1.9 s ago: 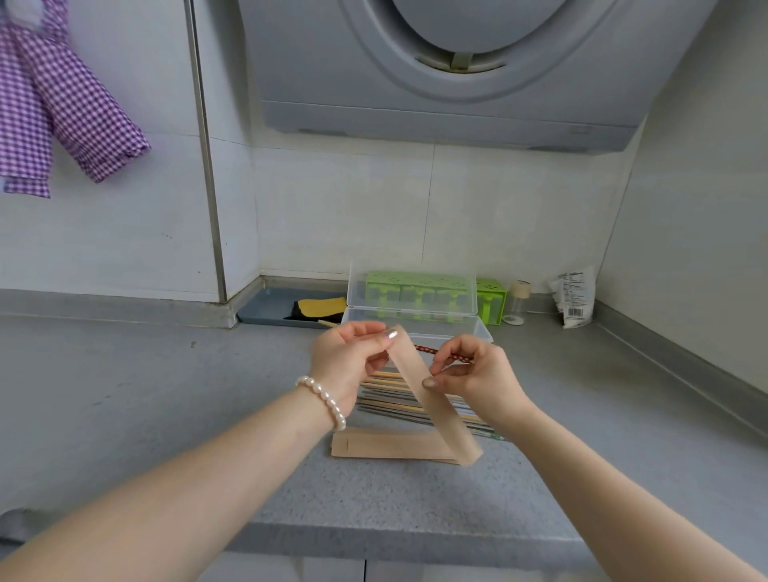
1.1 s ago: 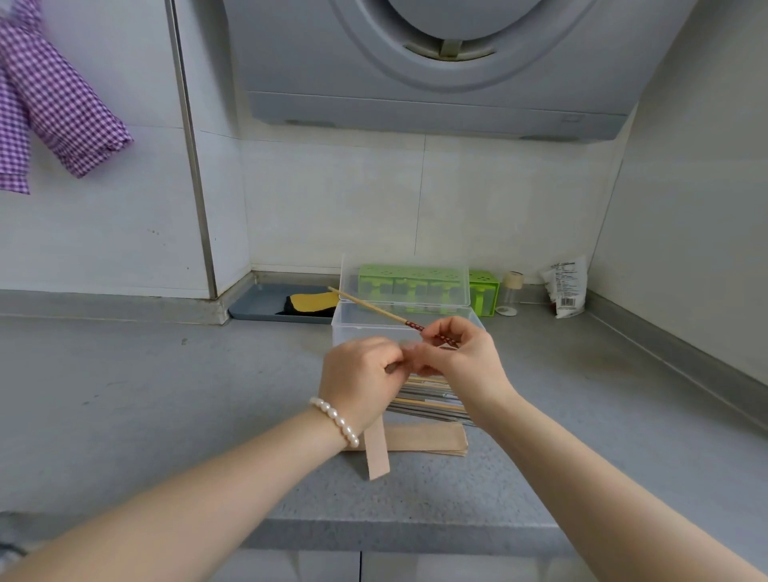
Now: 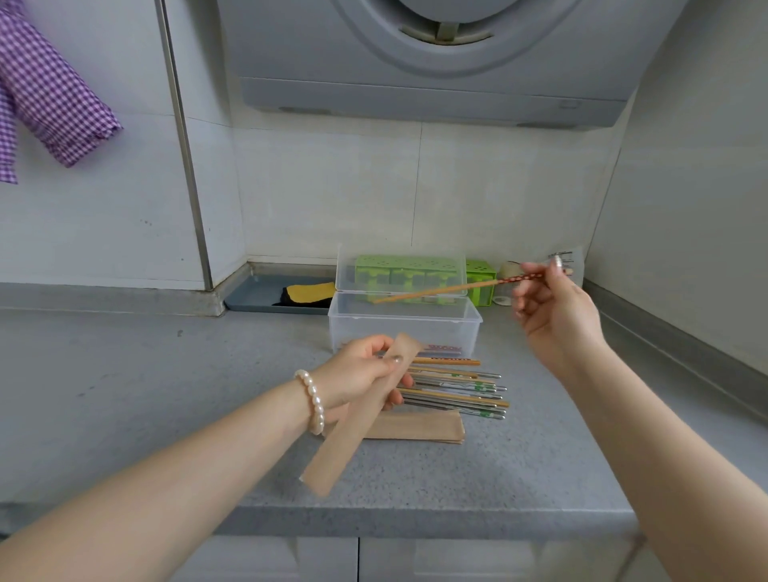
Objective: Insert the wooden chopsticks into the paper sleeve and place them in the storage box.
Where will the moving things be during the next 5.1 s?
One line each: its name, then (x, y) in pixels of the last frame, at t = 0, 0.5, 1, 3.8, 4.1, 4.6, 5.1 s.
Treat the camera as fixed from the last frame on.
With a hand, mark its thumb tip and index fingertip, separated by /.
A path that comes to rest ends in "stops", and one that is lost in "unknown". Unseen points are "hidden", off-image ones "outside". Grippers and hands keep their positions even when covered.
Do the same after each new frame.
brown paper sleeve: (361, 415) (353, 422) (345, 428) (335, 437) (338, 430) (338, 435) (331, 437)
wooden chopstick with red patterned end: (462, 287) (480, 317) (479, 319) (367, 397) (374, 390) (366, 404) (377, 399)
wooden chopstick with red patterned end: (425, 360) (425, 360) (425, 360) (409, 354) (425, 316) (466, 336) (464, 338)
left hand: (402, 359)/(412, 359) (394, 362)/(407, 365) (391, 359)/(406, 382) (383, 390)/(389, 397) (387, 393)/(394, 397) (391, 405)/(401, 404) (385, 409)/(395, 406)
right hand: (550, 262)/(522, 269) (565, 267)/(537, 286) (554, 262)/(528, 284) (462, 360)/(462, 362) (492, 318)/(493, 318) (523, 295)/(531, 297) (521, 287)/(527, 288)

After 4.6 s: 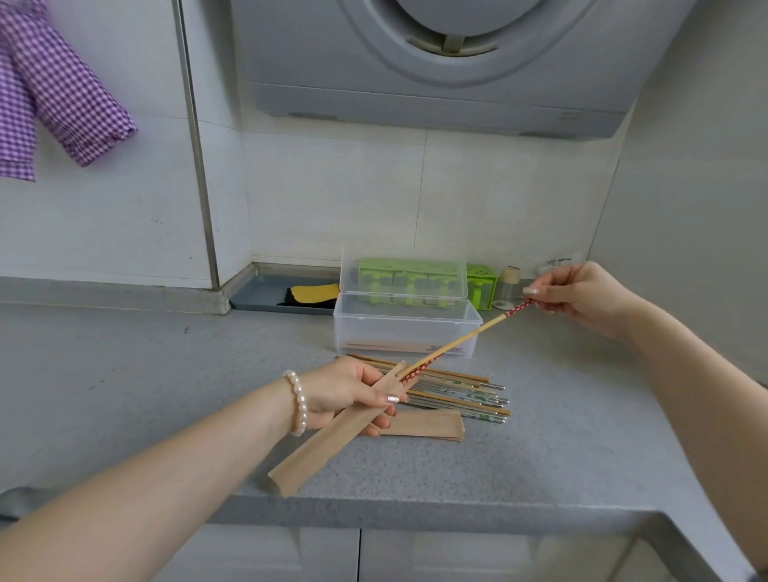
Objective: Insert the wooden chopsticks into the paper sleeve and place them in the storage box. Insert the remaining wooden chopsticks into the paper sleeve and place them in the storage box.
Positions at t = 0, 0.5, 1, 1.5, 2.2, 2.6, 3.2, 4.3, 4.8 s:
brown paper sleeve: (342, 430) (336, 431) (350, 429) (343, 435) (350, 424) (409, 325) (403, 327) (398, 341) (398, 341)
wooden chopstick with red patterned end: (370, 401) (380, 396) (392, 396) (372, 405) (381, 401) (419, 322) (411, 325) (406, 341) (406, 341)
wooden chopstick with red patterned end: (468, 336) (466, 338) (444, 356) (382, 404) (385, 403) (422, 324) (413, 327) (407, 344) (407, 344)
bunch of plain wooden chopsticks: (430, 384) (430, 384) (430, 384) (430, 384) (430, 384) (430, 384) (430, 384) (421, 376) (421, 363)
left hand: (395, 401)/(404, 400) (389, 405)/(398, 402) (404, 399)/(416, 397) (400, 401)/(413, 405) (410, 389)/(415, 387) (372, 297)/(370, 293) (380, 383)/(384, 384) (402, 380)/(403, 380) (388, 355)/(393, 354)
right hand: (523, 298)/(531, 300) (522, 290)/(527, 291) (486, 290)/(482, 310) (417, 330)/(403, 343) (438, 341)/(425, 359) (485, 290)/(481, 297) (459, 313)/(463, 313) (462, 391)/(458, 393) (475, 362)/(462, 363)

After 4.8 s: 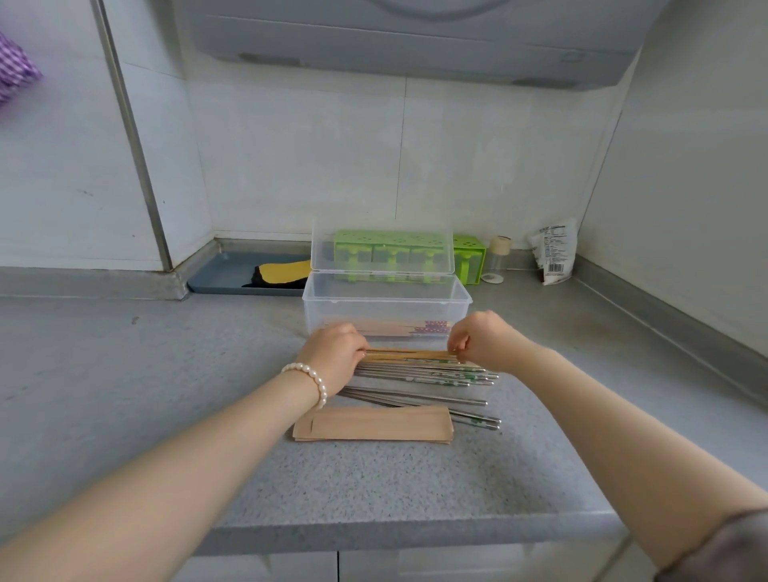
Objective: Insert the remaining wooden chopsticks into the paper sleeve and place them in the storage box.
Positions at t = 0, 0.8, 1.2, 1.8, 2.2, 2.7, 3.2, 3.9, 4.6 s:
pale wooden chopstick: hidden hidden hidden hidden hidden hidden (401, 315) (455, 270) (456, 291)
brown wooden chopstick: hidden hidden hidden hidden hidden hidden (413, 315) (454, 259) (455, 293)
bunch of plain wooden chopsticks: (402, 355) (404, 346) (403, 344) (404, 338) (409, 346) (407, 346) (391, 326) (466, 265) (470, 278)
left hand: (366, 344)/(372, 341) (373, 347)/(375, 345) (372, 347)/(373, 350) (374, 349)/(376, 353) (376, 348)/(376, 352) (374, 348)/(375, 350) (404, 346)/(375, 369) (497, 215)/(475, 246) (488, 269)/(488, 270)
right hand: (464, 347)/(449, 349) (443, 356)/(442, 348) (439, 358)/(435, 353) (439, 352)/(437, 351) (445, 368)/(444, 361) (441, 364)/(444, 362) (450, 349)/(451, 354) (419, 315)/(434, 339) (424, 319)/(433, 332)

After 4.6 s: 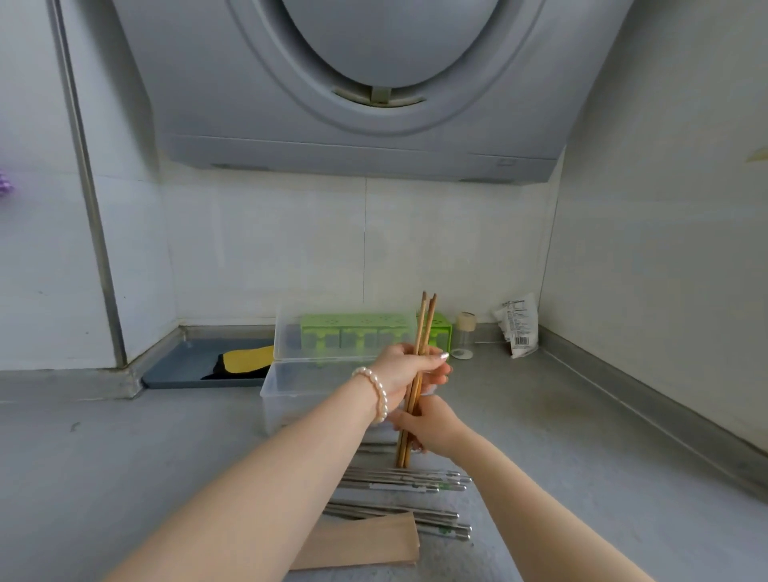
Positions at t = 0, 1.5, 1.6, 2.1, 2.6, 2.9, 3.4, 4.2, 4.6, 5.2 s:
pale wooden chopstick: (416, 379) (400, 373) (396, 375) (411, 358) (396, 377) (382, 376) (388, 374) (435, 409) (429, 473) (407, 515)
brown wooden chopstick: (415, 382) (389, 373) (385, 375) (377, 373) (379, 396) (371, 400) (391, 376) (434, 408) (428, 474) (404, 525)
bunch of plain wooden chopsticks: (416, 379) (391, 375) (387, 376) (377, 373) (374, 394) (370, 400) (376, 397) (347, 442) (360, 458) (326, 477)
left hand: (445, 357)/(445, 357) (392, 332)/(408, 329) (385, 331)/(402, 326) (375, 325)/(391, 318) (359, 302)/(386, 322) (321, 293)/(372, 335) (336, 293)/(389, 331) (390, 441)/(384, 441) (355, 443)/(356, 425) (333, 538)/(329, 505)
right hand: (387, 410)/(397, 424) (387, 382)/(391, 388) (383, 379)/(382, 388) (400, 354)/(402, 368) (376, 364)/(385, 379) (375, 373)/(386, 386) (378, 386)/(387, 378) (415, 400)/(440, 405) (408, 446)/(421, 457) (398, 483)/(403, 479)

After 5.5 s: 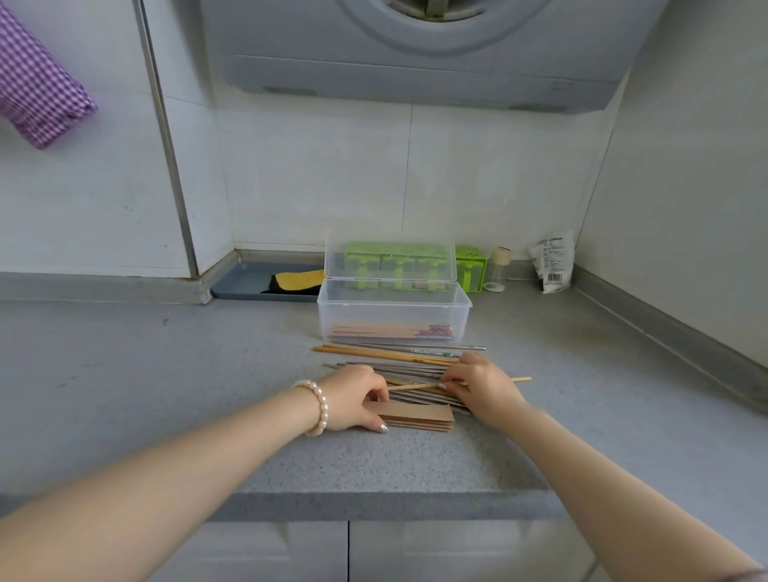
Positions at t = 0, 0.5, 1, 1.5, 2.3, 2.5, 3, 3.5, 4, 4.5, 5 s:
pale wooden chopstick: (457, 384) (457, 380) (457, 380) (457, 380) (457, 380) (457, 380) (457, 380) (447, 338) (471, 323) (473, 327) (478, 334)
brown wooden chopstick: (442, 394) (450, 396) (461, 400) stops
brown paper sleeve: (382, 409) (384, 402) (394, 348) (403, 351) (374, 380) (385, 361) (345, 379) (343, 403) (336, 398) (336, 396) (338, 403)
left hand: (393, 423)/(391, 399) (391, 424)/(390, 388) (385, 349)/(349, 289) (397, 305)/(416, 304) (364, 274)/(393, 315) (360, 273)/(411, 305) (353, 320)/(370, 328) (385, 360)/(384, 363) (380, 351)/(383, 344) (377, 346)/(385, 341) (374, 337)/(388, 346)
right hand: (441, 381)/(441, 377) (399, 409)/(400, 384) (416, 372)/(415, 355) (409, 369)/(390, 368) (365, 396)/(363, 400) (373, 377)/(372, 381) (472, 368)/(465, 368) (464, 349)/(460, 347) (476, 327)/(470, 321) (477, 324)/(470, 319) (477, 328)/(470, 326)

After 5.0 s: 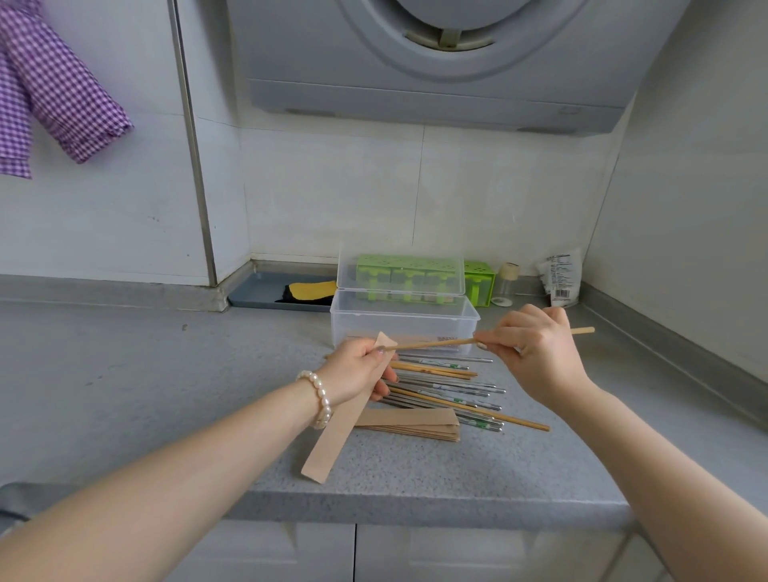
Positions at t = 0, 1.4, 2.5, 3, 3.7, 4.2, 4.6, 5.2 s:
pale wooden chopstick: (485, 340) (433, 362) (400, 374) (400, 381) (398, 384) (421, 388) (418, 389) (404, 382)
brown wooden chopstick: (466, 408) (466, 408) (463, 374) (473, 341) (478, 350) (446, 373) (415, 391) (404, 383)
left hand: (385, 346)/(398, 355) (415, 362)/(418, 383) (397, 377)/(401, 385) (396, 382)/(397, 391) (398, 391)/(400, 390) (418, 392)/(421, 395) (412, 396)/(415, 401) (396, 386)/(405, 392)
right hand: (484, 339)/(478, 337) (480, 310)/(457, 326) (515, 385)/(516, 390) (554, 335)/(551, 327) (542, 324)/(541, 324) (477, 315)/(464, 317) (444, 319)/(419, 336) (458, 340)/(451, 342)

